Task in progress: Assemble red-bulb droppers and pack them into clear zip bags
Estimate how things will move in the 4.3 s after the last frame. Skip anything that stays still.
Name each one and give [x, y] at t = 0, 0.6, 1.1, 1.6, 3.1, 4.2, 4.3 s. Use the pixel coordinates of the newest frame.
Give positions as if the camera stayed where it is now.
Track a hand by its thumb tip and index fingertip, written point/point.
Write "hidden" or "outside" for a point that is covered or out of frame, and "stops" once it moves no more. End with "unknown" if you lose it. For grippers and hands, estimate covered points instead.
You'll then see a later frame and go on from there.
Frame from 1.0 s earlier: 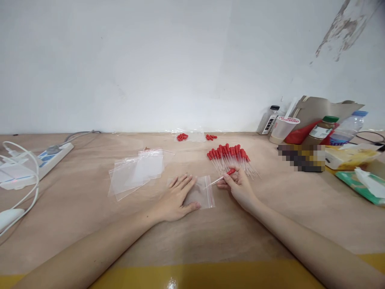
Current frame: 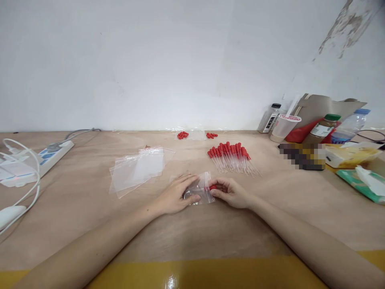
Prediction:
clear zip bag: [195, 189] [200, 187] stops
red-bulb dropper: hidden hidden hidden [228, 147] [202, 188] stops
left hand: [199, 197]/[199, 177] [187, 198]/[190, 188] [184, 198]/[191, 187] [183, 192]/[190, 188] stops
right hand: [212, 192]/[208, 190] [212, 186]/[211, 189] [226, 151]/[224, 149] [227, 150]/[228, 137] [225, 166]/[228, 167] [244, 157]/[247, 163] [243, 159]/[245, 164]

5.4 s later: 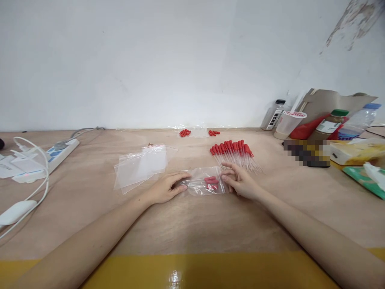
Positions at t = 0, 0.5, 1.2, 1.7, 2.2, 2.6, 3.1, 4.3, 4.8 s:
red-bulb dropper: hidden [239, 151] [240, 166] [229, 172] [213, 179] [204, 180] [204, 180] hidden hidden
left hand: [187, 187]/[193, 176] [186, 188]/[195, 184] [186, 188]/[195, 180] [186, 187]/[194, 177] [187, 187]/[195, 177] [187, 188]/[196, 181] [187, 189]/[196, 183] [187, 188]/[194, 171] [186, 187]/[193, 169]
right hand: [223, 176]/[221, 166] [234, 144]/[234, 143] [251, 153]/[252, 155] [239, 161]/[241, 163] [224, 176]/[226, 174] [227, 169]/[224, 165] unknown

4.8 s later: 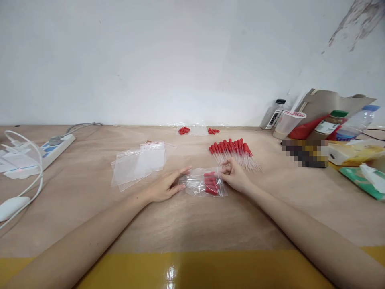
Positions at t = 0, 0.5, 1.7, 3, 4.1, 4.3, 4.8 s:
clear zip bag: [205, 181] [205, 185] [173, 154] stops
red-bulb dropper: hidden hidden hidden hidden [235, 167] [235, 168] [220, 180]
left hand: [185, 186]/[192, 167] [177, 169]/[178, 165] unknown
right hand: [217, 173]/[220, 167] [219, 175]/[218, 171] [183, 162]/[185, 155] [220, 153]/[223, 154] [233, 161]/[242, 153] [233, 161]/[241, 154] [227, 184]/[224, 179]

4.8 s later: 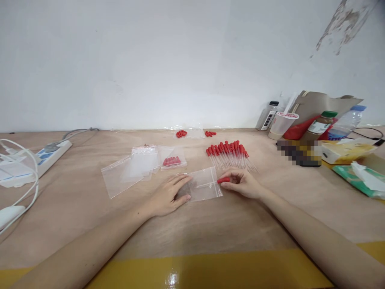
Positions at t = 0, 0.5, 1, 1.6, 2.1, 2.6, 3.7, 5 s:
red-bulb dropper: [215, 182] [207, 185] [209, 191] [204, 194] stops
red-bulb dropper: hidden hidden hidden [232, 150] [242, 158] [218, 178] [204, 190] [204, 190]
left hand: [190, 196]/[193, 178] [189, 195]/[192, 177] [185, 197]/[192, 189] [185, 197]/[193, 192] [186, 197]/[193, 190] [186, 197]/[191, 181] [185, 195]/[192, 187] [186, 197]/[193, 187]
right hand: [224, 186]/[221, 181] [216, 189]/[213, 185] [226, 191]/[217, 192] [225, 142]/[228, 142] [249, 140]/[251, 145] [228, 177]/[229, 175] [225, 181]/[224, 179] [243, 157]/[246, 163]

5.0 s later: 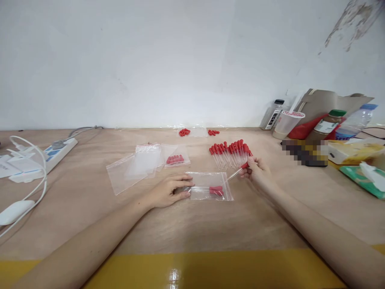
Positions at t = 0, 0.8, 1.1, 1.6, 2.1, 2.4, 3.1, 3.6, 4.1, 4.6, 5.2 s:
red-bulb dropper: [238, 171] [207, 184] [207, 184] [207, 184] [207, 184] [207, 184] [207, 184] [207, 184] [207, 184] [207, 184] hidden
red-bulb dropper: hidden hidden hidden [228, 151] [242, 167] [236, 173] [209, 179] [205, 181] [205, 181] [205, 181] hidden
red-bulb dropper: hidden hidden hidden hidden hidden hidden hidden [247, 152] [245, 158] [243, 166] [217, 175]
right hand: [247, 156]/[251, 162] [229, 178]/[226, 177] [231, 153]/[232, 151] [229, 149]/[230, 142] [239, 166]/[249, 154] [233, 170]/[242, 161] [221, 180]/[224, 178] [239, 146]/[240, 145] unknown

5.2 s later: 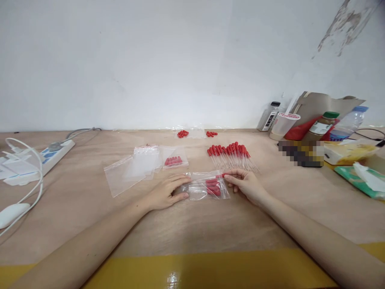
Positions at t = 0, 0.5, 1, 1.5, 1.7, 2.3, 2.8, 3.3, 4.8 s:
clear zip bag: [206, 185] [205, 184] [205, 185] [218, 170] [215, 151] [189, 155] stops
clear zip bag: hidden hidden hidden hidden hidden [150, 160] [151, 157] [187, 183] [199, 186]
red-bulb dropper: [215, 177] [202, 178] [202, 178] hidden hidden hidden hidden hidden hidden
left hand: [188, 195]/[194, 181] [188, 195]/[193, 180] [188, 195]/[194, 181] [162, 168]/[162, 161] [161, 168]/[163, 161] [170, 156]/[163, 158] [165, 145]/[164, 145] [194, 202]/[197, 195] [194, 199]/[198, 181]
right hand: [225, 176]/[226, 175] [215, 174]/[216, 176] [214, 176]/[217, 173] [229, 161]/[228, 164] [229, 148]/[226, 150] [196, 163]/[193, 162] [217, 162]/[217, 165] [207, 159]/[207, 154] [221, 186]/[222, 181]

